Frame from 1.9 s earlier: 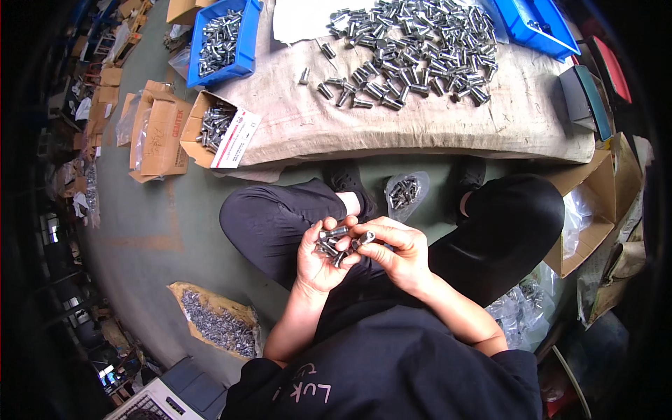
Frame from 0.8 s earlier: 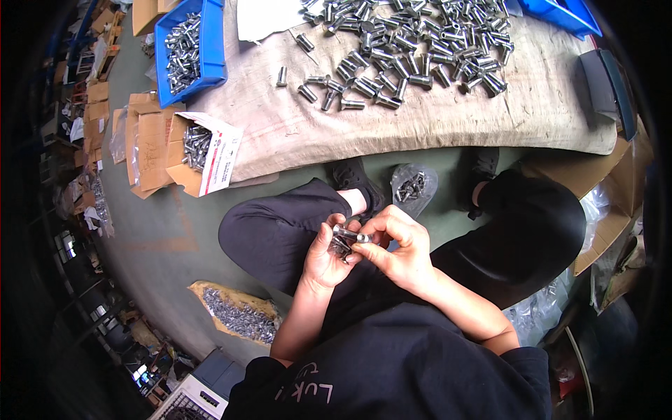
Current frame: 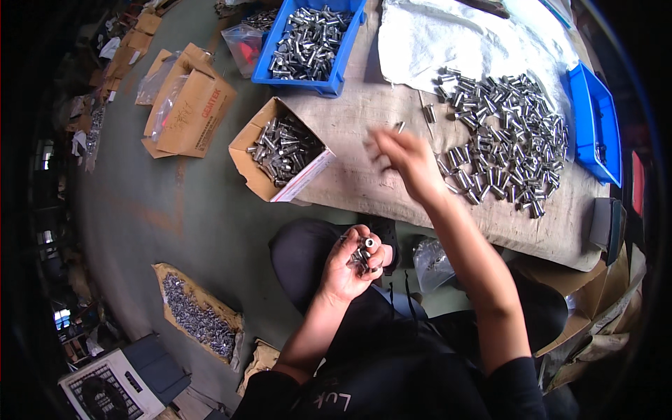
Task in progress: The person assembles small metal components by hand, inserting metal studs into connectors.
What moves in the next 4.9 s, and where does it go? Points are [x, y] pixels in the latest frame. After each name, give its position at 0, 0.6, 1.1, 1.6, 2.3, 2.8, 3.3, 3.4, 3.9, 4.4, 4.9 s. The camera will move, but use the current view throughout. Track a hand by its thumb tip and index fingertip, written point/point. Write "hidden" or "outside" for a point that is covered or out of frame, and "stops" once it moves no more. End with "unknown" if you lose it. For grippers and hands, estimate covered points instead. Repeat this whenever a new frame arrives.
handful of metal studs: [362, 258] [391, 307] [395, 327] [390, 311] [361, 292] [386, 309] [392, 323] [394, 325] [395, 323] [388, 316] [390, 312]
flanged metal stud: [369, 244] [407, 293] [410, 312] [421, 268] hidden hidden hidden hidden hidden hidden hidden
flanged metal stud: hidden hidden hidden hidden [369, 288] [404, 301] [424, 314] [420, 314] [419, 322] hidden hidden
left hand: [351, 235]/[363, 233] [386, 277]/[403, 278] [390, 295]/[405, 305] [392, 291]/[403, 288] [371, 283]/[377, 272] [398, 303]/[404, 288] [394, 295]/[413, 290] [395, 298]/[411, 289] [392, 298]/[408, 299] [386, 291]/[404, 295] [385, 289]/[406, 289]
right hand: [378, 140]/[368, 135] [409, 301]/[409, 288] [412, 323]/[417, 313] [430, 259]/[428, 258] [401, 255]/[398, 240] [404, 310]/[407, 298] [404, 329]/[409, 313] [401, 329]/[406, 310] [397, 331]/[405, 317] [423, 333]/[431, 329] [398, 317]/[407, 306]

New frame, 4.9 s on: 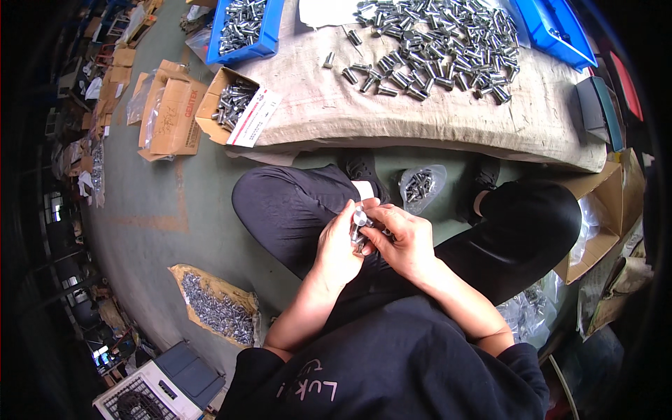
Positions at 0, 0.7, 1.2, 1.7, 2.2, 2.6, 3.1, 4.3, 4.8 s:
handful of metal studs: [359, 229] [348, 231] [357, 240] [353, 238] [364, 236] [364, 239] [365, 230] [376, 243] [381, 247]
left hand: [345, 203]/[371, 201] [362, 222]/[367, 207] [371, 233]/[357, 196] [364, 227]/[368, 199] [370, 242]/[356, 179] [374, 246]/[372, 195] [376, 236]/[380, 222] [349, 224]/[343, 187] [331, 207]/[366, 193]
right hand: [366, 231]/[371, 214] [377, 229]/[384, 226] [360, 250]/[365, 234] [426, 202]/[418, 201] [382, 241]/[368, 227] [370, 255]/[366, 239] [423, 228]/[416, 221] [357, 254]/[356, 232] [364, 247]/[366, 236]

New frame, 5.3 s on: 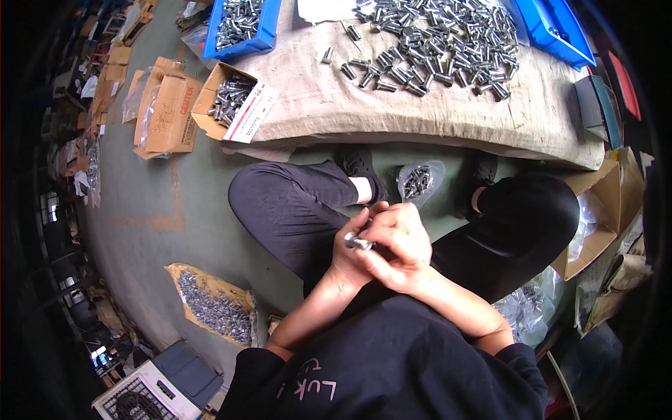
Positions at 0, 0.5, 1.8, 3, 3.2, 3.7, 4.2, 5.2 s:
handful of metal studs: [359, 240] [347, 236] [345, 234] [347, 236] [346, 235] [345, 235] [361, 252] [353, 252]
flanged metal stud: hidden hidden hidden hidden hidden hidden [367, 232] [379, 219]
left hand: [353, 212]/[380, 210] [357, 216]/[365, 204] [366, 226]/[368, 206] [365, 225]/[368, 211] [368, 228]/[366, 207] [368, 226]/[368, 211] [345, 210]/[372, 194] [362, 222]/[367, 210]
right hand: [362, 247]/[368, 235] [391, 222]/[388, 205] [388, 225]/[385, 208] [387, 228]/[384, 210] [388, 228]/[385, 210] [388, 230]/[386, 212] [375, 237]/[370, 226] [385, 229]/[384, 211]

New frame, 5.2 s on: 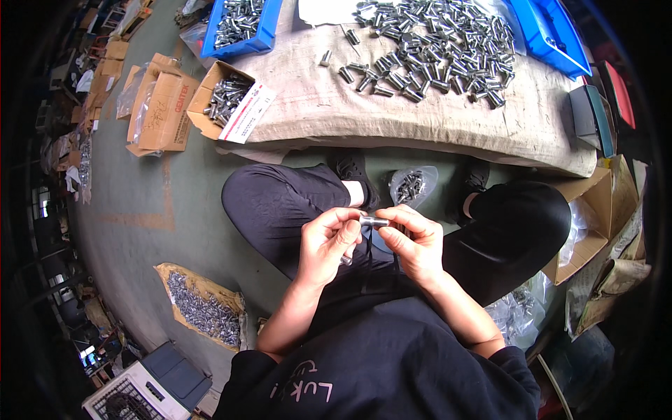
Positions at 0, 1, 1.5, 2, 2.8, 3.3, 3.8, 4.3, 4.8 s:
flanged metal stud: [374, 222] [401, 238] hidden hidden hidden hidden hidden hidden hidden
flanged metal stud: hidden hidden [371, 221] [374, 219] [389, 221] hidden hidden hidden hidden
left hand: [357, 224]/[362, 213] [340, 211]/[366, 205] [347, 211]/[369, 214] [359, 224]/[364, 207] [361, 227]/[364, 203] [361, 219]/[375, 214] [357, 220]/[366, 214] [362, 222]/[366, 210] [365, 225]/[363, 203]
right hand: [380, 232]/[379, 214] [404, 218]/[397, 220] [381, 228]/[377, 217] [383, 229]/[380, 213] [402, 216]/[392, 209] [360, 249]/[359, 237] [385, 226]/[382, 212] [381, 227]/[380, 212] [388, 226]/[383, 214]

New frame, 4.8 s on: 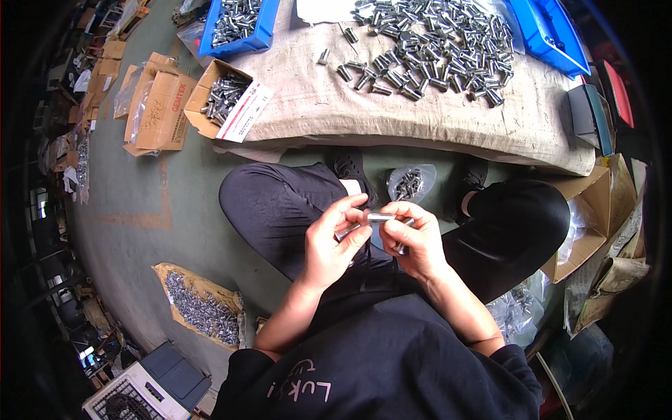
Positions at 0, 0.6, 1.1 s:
handful of metal studs: [345, 241] [352, 259] [342, 260]
left hand: [364, 224]/[363, 202] [347, 211]/[353, 188] [356, 223]/[355, 211]
right hand: [387, 225]/[382, 212] [371, 230]/[368, 221] [378, 228]/[377, 214]

